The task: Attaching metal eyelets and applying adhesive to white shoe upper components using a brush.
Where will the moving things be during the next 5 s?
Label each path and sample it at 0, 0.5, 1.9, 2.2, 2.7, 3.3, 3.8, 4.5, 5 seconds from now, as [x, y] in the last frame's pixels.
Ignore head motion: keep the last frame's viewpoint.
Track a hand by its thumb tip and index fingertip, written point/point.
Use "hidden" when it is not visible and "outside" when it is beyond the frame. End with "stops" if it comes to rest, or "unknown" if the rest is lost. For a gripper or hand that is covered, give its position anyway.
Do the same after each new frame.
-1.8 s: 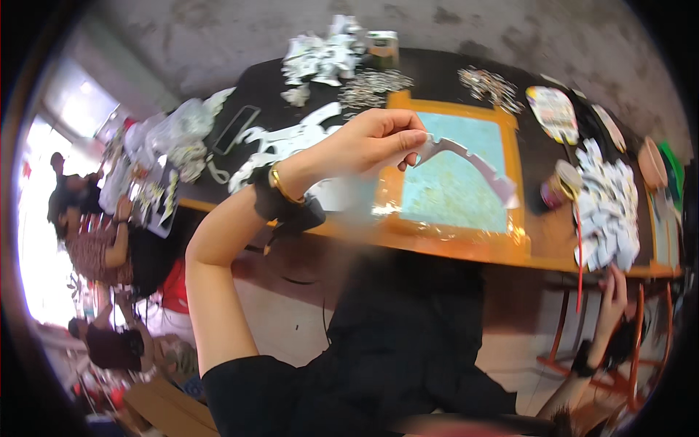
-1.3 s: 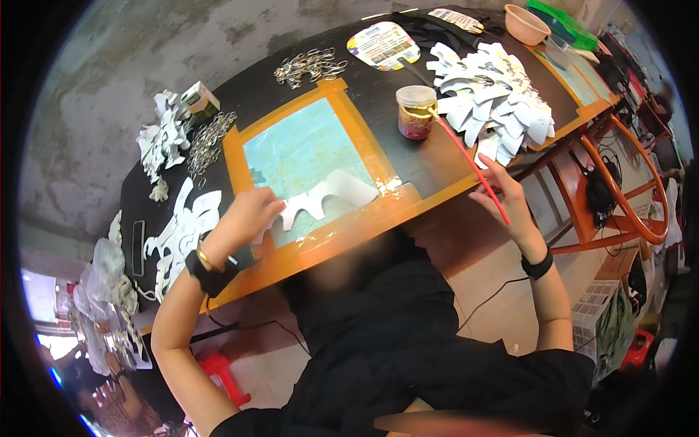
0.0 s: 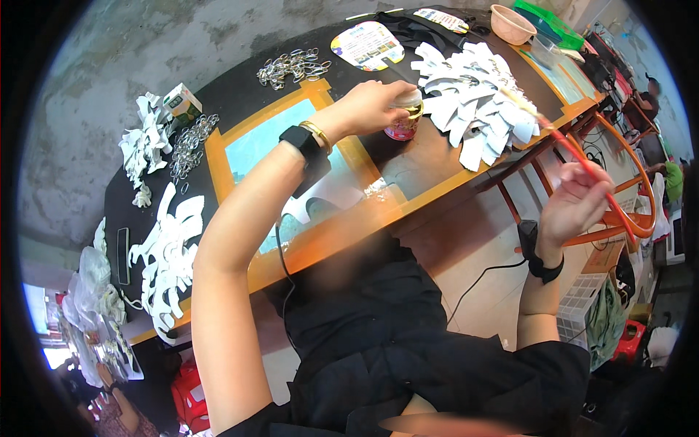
red-handled glue brush: [573, 151] [483, 111] [522, 109] [565, 102] [478, 138] [321, 245] [321, 248] [327, 244] [325, 232]
left hand: [404, 116]/[411, 90] [401, 100]/[413, 89] [396, 112]/[416, 94] [385, 142]/[412, 96] [353, 275]/[364, 238] [277, 261]/[264, 253] [282, 255]/[275, 247] stops
right hand: [604, 184]/[583, 162] [472, 108]/[463, 110] [533, 111]/[520, 110] [572, 109]/[559, 96] [511, 161]/[498, 140] [340, 247]/[325, 240] [335, 252]/[322, 248] [339, 245]/[327, 244] [334, 231]/[323, 230]

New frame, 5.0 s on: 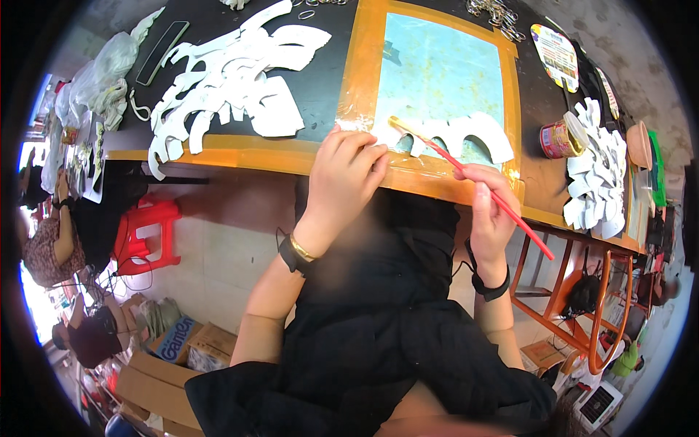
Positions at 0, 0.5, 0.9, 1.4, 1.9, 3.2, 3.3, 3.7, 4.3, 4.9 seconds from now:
red-handled glue brush: [477, 182] [476, 184] [464, 197] [455, 200] [467, 189] [456, 217] [451, 217] [459, 214] [507, 204] [605, 229]
left hand: [381, 158]/[382, 149] [379, 155]/[382, 148] [379, 157]/[381, 148] [377, 155]/[381, 147] [380, 157]/[381, 149] [378, 157]/[381, 147] [378, 157]/[381, 147] [380, 158]/[380, 150] [377, 154]/[380, 147] [489, 202]/[506, 179]
right hand: [472, 185]/[462, 175] [476, 187]/[466, 178] [455, 200]/[450, 188] [444, 199]/[441, 190] [460, 193]/[453, 182] [442, 217]/[441, 207] [437, 221]/[436, 211] [449, 219]/[448, 207] [505, 216]/[499, 204] [617, 244]/[608, 230]

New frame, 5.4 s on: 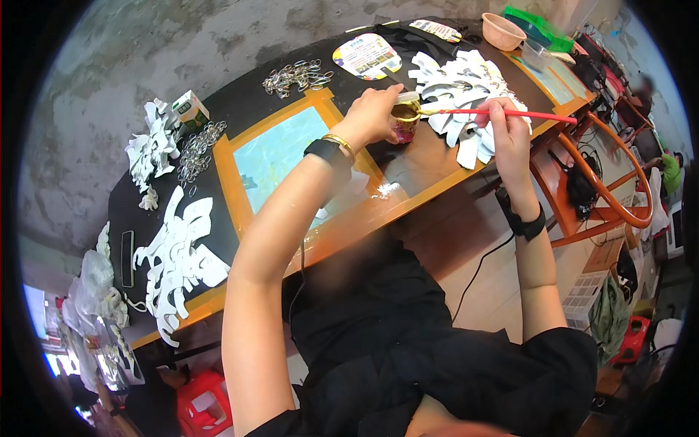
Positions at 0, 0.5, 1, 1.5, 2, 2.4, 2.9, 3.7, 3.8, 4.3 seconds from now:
red-handled glue brush: [491, 113] [461, 99] [464, 120] [490, 115] [515, 69] [380, 205] [367, 217] [363, 224] [371, 220] [373, 224]
left hand: [395, 143]/[402, 86] [393, 137]/[400, 81] [389, 135]/[398, 82] [393, 134]/[394, 94] [404, 237]/[427, 197] [324, 255]/[318, 241] [312, 244]/[305, 232] stops
right hand: [492, 102]/[479, 109] [458, 93]/[447, 100] [480, 114]/[469, 116] [501, 117]/[490, 113] [555, 99]/[534, 81] [386, 210]/[372, 204] [366, 222]/[356, 218] stops

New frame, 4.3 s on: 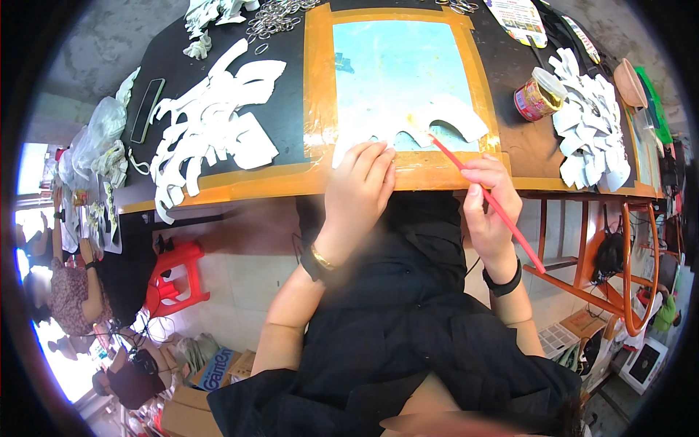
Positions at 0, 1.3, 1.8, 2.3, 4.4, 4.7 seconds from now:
red-handled glue brush: [481, 187] [484, 180] [506, 170] [502, 174] [488, 174] [475, 182]
right hand: [469, 184]/[467, 175] [482, 183]/[478, 174] [496, 173]/[490, 167] [497, 176]/[488, 169] [480, 178]/[471, 174] [469, 188]/[462, 184]

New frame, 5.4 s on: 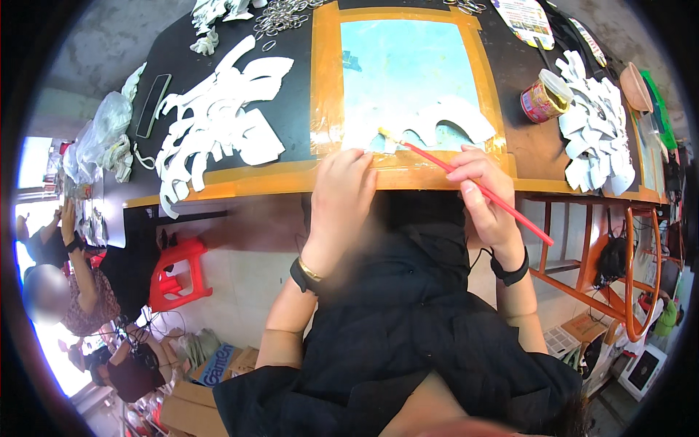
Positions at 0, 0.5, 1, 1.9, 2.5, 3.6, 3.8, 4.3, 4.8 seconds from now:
red-handled glue brush: [470, 180] [484, 175] [498, 175] [622, 178] [599, 134] [640, 170] [558, 174] [520, 160] [524, 158]
left hand: [369, 172]/[368, 157] [372, 172]/[368, 156] [366, 178]/[385, 151] [542, 117]/[567, 69] [521, 105]/[550, 60] [482, 211]/[503, 185] [455, 174]/[457, 142] [466, 175]/[459, 132] [464, 172]/[459, 132]
right hand: [463, 184]/[455, 180] [478, 178]/[470, 172] [495, 178]/[485, 172] [635, 178]/[619, 169] [606, 129]/[591, 123] [652, 212]/[651, 187] [561, 186]/[555, 167] [514, 160]/[507, 149] [520, 155]/[508, 148]

